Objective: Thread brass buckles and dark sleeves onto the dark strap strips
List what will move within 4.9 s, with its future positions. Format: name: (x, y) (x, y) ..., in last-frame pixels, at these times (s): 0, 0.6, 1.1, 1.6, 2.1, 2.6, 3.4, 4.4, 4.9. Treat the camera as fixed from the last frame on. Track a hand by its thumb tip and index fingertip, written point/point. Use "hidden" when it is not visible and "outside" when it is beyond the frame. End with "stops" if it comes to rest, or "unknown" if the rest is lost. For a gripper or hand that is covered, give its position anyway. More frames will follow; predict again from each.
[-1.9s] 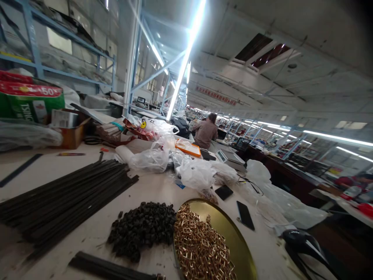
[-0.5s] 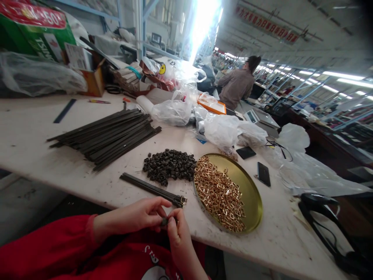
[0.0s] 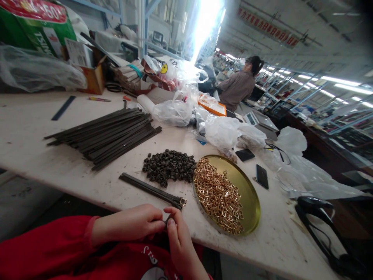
dark strap with brass buckle: (166, 221) (162, 242) (149, 193) (146, 185) stops
dark strap strip: hidden hidden hidden (121, 144) (158, 192) (158, 194) (161, 199) (164, 205) (168, 211)
small dark sleeve: hidden hidden hidden hidden hidden hidden (186, 195) (184, 196) (172, 210)
left hand: (166, 224)/(156, 238) (162, 226)/(158, 234) (159, 178)/(158, 180) (138, 142)/(138, 141) (161, 196)/(163, 199) (160, 197)/(165, 198) (159, 203)/(167, 197) (162, 208)/(162, 218) (168, 212)/(167, 223)
right hand: (171, 220)/(164, 211) (168, 226)/(164, 216) (176, 199)/(176, 191) (179, 198)/(180, 190) (186, 177)/(183, 176) (189, 177)/(185, 176) (189, 195)/(188, 191) (187, 197)/(187, 191) (177, 207)/(174, 205)

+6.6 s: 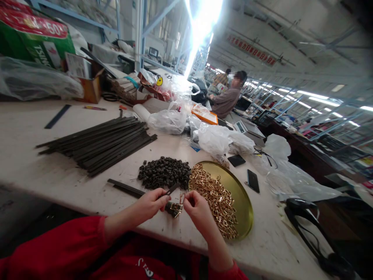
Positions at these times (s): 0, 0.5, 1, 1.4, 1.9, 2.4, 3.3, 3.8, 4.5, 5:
dark strap strip: (166, 194) (163, 195) (163, 199) (164, 207) (158, 213) (159, 214) (163, 227) (161, 223) (161, 218) (161, 214)
brass buckle: (182, 199) (169, 202) (168, 207) (175, 205) (163, 215) (162, 216) (165, 229) (165, 224) (165, 214) (164, 214)
left hand: (171, 198)/(165, 206) (169, 201)/(161, 206) (168, 203)/(161, 209) (163, 210)/(160, 219) (163, 216)/(161, 220) (164, 214)/(158, 219) (170, 227)/(162, 233) (164, 226)/(163, 229) (161, 216)/(164, 218) (166, 216)/(171, 211)
right hand: (184, 199)/(185, 202) (168, 206)/(169, 204) (168, 209)/(165, 205) (177, 205)/(178, 201) (166, 211)/(164, 214) (168, 221)/(161, 216) (171, 227)/(170, 229) (168, 227)/(168, 227) (169, 222)/(164, 212) (169, 210)/(169, 207)

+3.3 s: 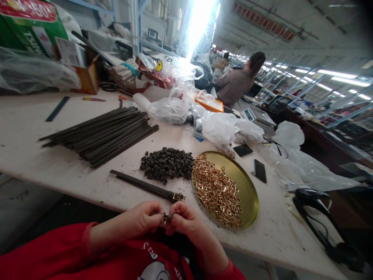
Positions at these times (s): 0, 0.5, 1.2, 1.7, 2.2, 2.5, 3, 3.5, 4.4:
dark strap strip: (164, 217) (163, 213) (155, 212) (157, 196) (152, 178) (156, 184) (155, 198) (156, 191) (157, 204)
brass buckle: (166, 219) (167, 213) (166, 204) (165, 204) hidden hidden hidden hidden hidden
small dark sleeve: hidden hidden hidden hidden hidden (169, 186) (169, 193) (167, 194) (166, 203)
left hand: (171, 217)/(163, 222) (165, 215)/(164, 218) (162, 206)/(165, 208) (167, 206)/(172, 201) (158, 186)/(157, 188) (164, 186)/(162, 189) (163, 193)/(161, 198) (161, 197)/(167, 189) (165, 208)/(162, 205)
right hand: (171, 218)/(171, 219) (170, 216)/(169, 216) (171, 212)/(165, 202) (170, 200)/(171, 197) (168, 181)/(166, 183) (171, 187)/(171, 189) (169, 196)/(171, 196) (166, 198)/(166, 194) (166, 204)/(167, 200)

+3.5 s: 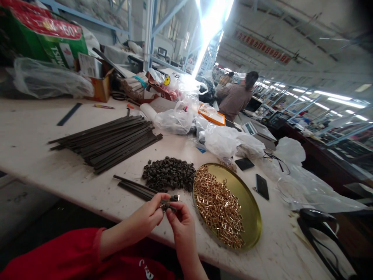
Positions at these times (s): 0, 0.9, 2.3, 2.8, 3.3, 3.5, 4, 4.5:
dark strap strip: (165, 205) (165, 218) (166, 220) (147, 191) (149, 187) stops
dark strap strip: hidden hidden hidden hidden (133, 148) (147, 167) (161, 209) (168, 209)
small dark sleeve: (170, 206) (168, 216) hidden hidden hidden hidden hidden hidden
left hand: (163, 209)/(170, 200) (167, 221)/(163, 218) (159, 223)/(171, 211) (157, 180)/(154, 181) (140, 151)/(141, 149) (151, 170)/(154, 170) (160, 213)/(160, 221) (169, 208)/(170, 220)
right hand: (169, 211)/(168, 206) (169, 217)/(170, 212) (169, 225)/(164, 221) (169, 210)/(171, 198) (188, 202)/(189, 192) (189, 192)/(187, 190) (191, 196)/(190, 191) (188, 199)/(187, 195)

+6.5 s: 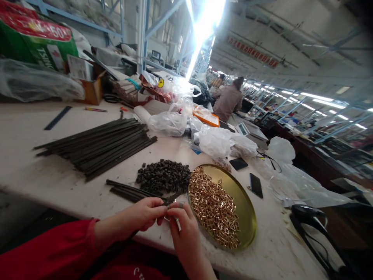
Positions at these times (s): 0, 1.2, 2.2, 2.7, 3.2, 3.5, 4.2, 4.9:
dark strap strip: (166, 202) (158, 214) (155, 223) (158, 219) (157, 229) (158, 240) (159, 233) (160, 229)
brass buckle: (167, 213) (173, 211) (160, 226) (159, 222) (157, 234) (158, 242) (161, 234) (160, 226)
left hand: (174, 208)/(165, 216) (157, 220)/(155, 230) (160, 229)/(158, 235) (160, 224)/(155, 229) (158, 232)/(155, 235) (165, 243)/(156, 247) (160, 234)/(161, 242) (158, 232)/(160, 235)
right hand: (172, 217)/(165, 216) (176, 210)/(177, 206) (163, 222)/(162, 220) (166, 226)/(163, 222) (157, 239)/(155, 235) (160, 256)/(155, 250) (165, 238)/(163, 239) (168, 230)/(163, 226)

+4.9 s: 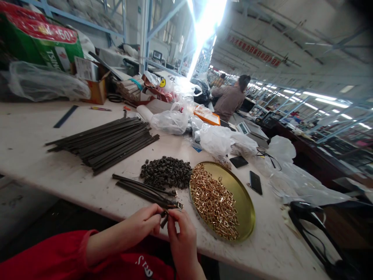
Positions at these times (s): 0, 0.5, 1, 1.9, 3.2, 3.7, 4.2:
dark strap strip: (163, 216) (163, 212) (163, 202) (168, 205) hidden hidden (164, 216)
small dark sleeve: hidden hidden (180, 185) (171, 206) hidden hidden (174, 218)
left hand: (161, 219)/(164, 221) (170, 214)/(170, 217) (164, 203)/(162, 207) (169, 205)/(167, 211) unknown
right hand: (171, 218)/(166, 214) (171, 207)/(172, 205) (183, 187)/(178, 186) (174, 202)/(171, 204) unknown

